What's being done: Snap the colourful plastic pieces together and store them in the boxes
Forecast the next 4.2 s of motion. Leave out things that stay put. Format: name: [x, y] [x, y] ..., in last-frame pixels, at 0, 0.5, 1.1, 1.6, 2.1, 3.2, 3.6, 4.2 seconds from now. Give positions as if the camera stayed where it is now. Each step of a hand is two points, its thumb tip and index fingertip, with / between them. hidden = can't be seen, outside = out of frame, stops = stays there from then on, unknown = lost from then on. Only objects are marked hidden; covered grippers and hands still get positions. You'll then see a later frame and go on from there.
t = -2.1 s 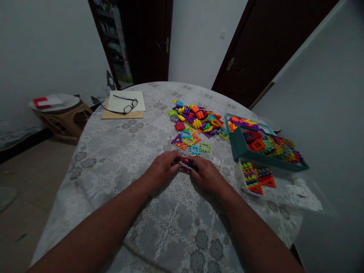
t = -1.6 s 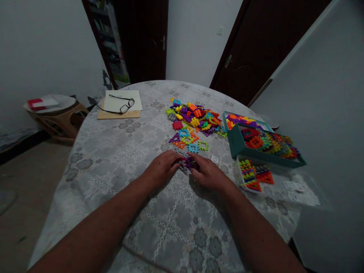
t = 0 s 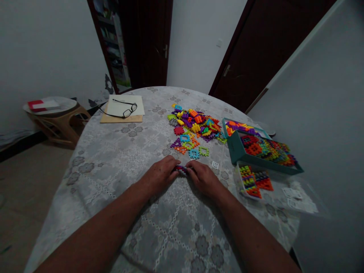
stack of purple, red and grey triangular pieces: [182, 170] [184, 170] [179, 169] [177, 168] [176, 168] [176, 167] [175, 164] [173, 166]
orange triangular piece: [181, 150] [181, 150] [181, 150] [179, 154] [177, 164] hidden hidden hidden
purple triangular piece: [176, 144] [176, 144] [176, 144] [176, 144] [176, 144] [176, 143] [176, 156] hidden
left hand: [177, 173]/[182, 165] [177, 173]/[180, 170] [175, 173]/[175, 171] [171, 172]/[172, 170] [170, 171]/[173, 163] [171, 172]/[174, 168] [171, 171]/[175, 160] [169, 171]/[174, 165]
right hand: [188, 169]/[186, 171] [192, 166]/[185, 162] [185, 153]/[184, 154] [182, 157]/[182, 158] [181, 165]/[179, 167] [180, 148]/[177, 148] [179, 158]/[181, 161] [176, 159]/[175, 163]

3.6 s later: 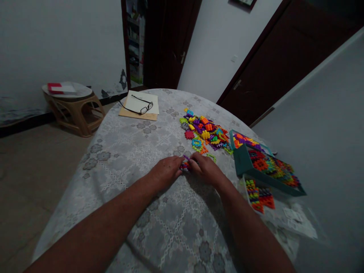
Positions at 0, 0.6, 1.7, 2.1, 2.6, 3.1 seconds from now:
orange triangular piece: [203, 150] [203, 150] [198, 155] [188, 158] [187, 162] hidden
right hand: [190, 161]/[191, 164] [187, 161]/[185, 165] [203, 156]/[200, 156] [192, 158]/[192, 159] [192, 164]/[187, 161] [187, 175]/[184, 161]

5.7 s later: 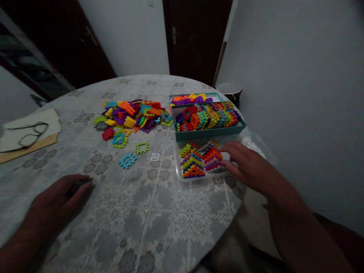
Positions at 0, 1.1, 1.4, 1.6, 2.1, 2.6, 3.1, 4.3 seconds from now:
stack of purple, red and grey triangular pieces: [214, 164] [209, 173] stops
light blue square piece: [127, 161] [128, 162] [123, 161] [120, 162] [110, 159] [109, 161] [112, 161] [112, 166]
lime green square frame piece: [142, 148] [142, 148] [142, 148] [142, 148] [142, 148] [142, 148] [143, 153] [111, 163]
small white square piece: [155, 157] hidden hidden [151, 160] [153, 161] [127, 169] [124, 172] [124, 172]
left hand: [89, 186]/[87, 181] [122, 170]/[122, 163] [116, 171]/[118, 159] [112, 170]/[118, 159] [101, 165]/[107, 163] [103, 163]/[107, 161] [104, 163]/[109, 153] [107, 167]/[111, 162]
right hand: [224, 162]/[218, 155] [134, 183]/[135, 176] [148, 164]/[154, 159] [153, 165]/[154, 160] [158, 163]/[157, 159] [133, 170]/[132, 166] [143, 157]/[144, 155] [117, 164]/[109, 158]

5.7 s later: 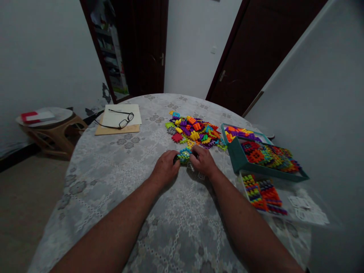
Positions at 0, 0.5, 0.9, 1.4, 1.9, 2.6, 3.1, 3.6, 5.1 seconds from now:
stack of green and blue square pieces: [184, 158] [184, 160] [184, 160] [182, 159] [183, 160] [193, 175] [194, 175] [192, 174] [191, 172]
red square piece: [177, 137] [177, 137] [177, 137] [177, 137] [177, 137] [176, 137] [196, 154] [197, 166] hidden
left hand: [177, 161]/[181, 157] [177, 162]/[182, 153] [178, 163]/[181, 162] [177, 162]/[182, 154] [180, 164]/[181, 161] [188, 180]/[191, 173] [188, 180]/[193, 175] [189, 180]/[191, 173] [186, 176]/[194, 160]
right hand: [191, 156]/[192, 157] [196, 152]/[190, 153] [192, 151]/[194, 152] [188, 156]/[189, 157] [192, 150]/[188, 150] [180, 142]/[178, 136] [201, 158]/[200, 160] [203, 171]/[198, 168] [203, 174]/[193, 162]

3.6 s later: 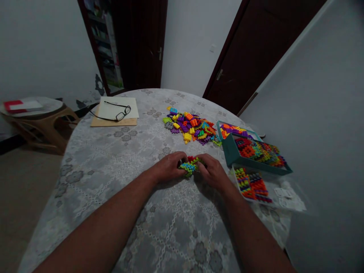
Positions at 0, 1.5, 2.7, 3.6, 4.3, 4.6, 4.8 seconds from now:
stack of green and blue square pieces: [188, 167] [187, 164] [187, 165] [187, 163] [188, 163] [209, 152] [244, 140]
left hand: [185, 172]/[187, 165] [182, 169]/[190, 154] [185, 170]/[190, 164] [180, 169]/[186, 150] [184, 167]/[189, 152] [185, 162]/[187, 147] [185, 164]/[188, 152]
right hand: [199, 163]/[193, 161] [198, 166]/[189, 156] [190, 172]/[186, 156] [189, 172]/[185, 156] [189, 171]/[190, 164] [210, 155]/[213, 151] [249, 139]/[250, 140]

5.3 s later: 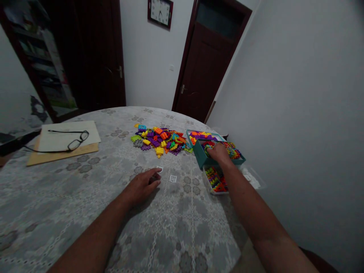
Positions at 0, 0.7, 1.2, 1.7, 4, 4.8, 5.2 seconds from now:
bunch of mostly orange and red plastic pieces: [176, 141] [176, 141] [176, 141] hidden [170, 174] [160, 172] [159, 173]
left hand: [159, 181]/[162, 172] [159, 182]/[163, 174] [157, 178]/[161, 176] [154, 176]/[157, 178] [163, 180]/[157, 163] [162, 189]/[158, 163] [155, 175]/[151, 159]
right hand: [209, 149]/[214, 148] [211, 147]/[217, 143] [170, 148]/[172, 144] unknown

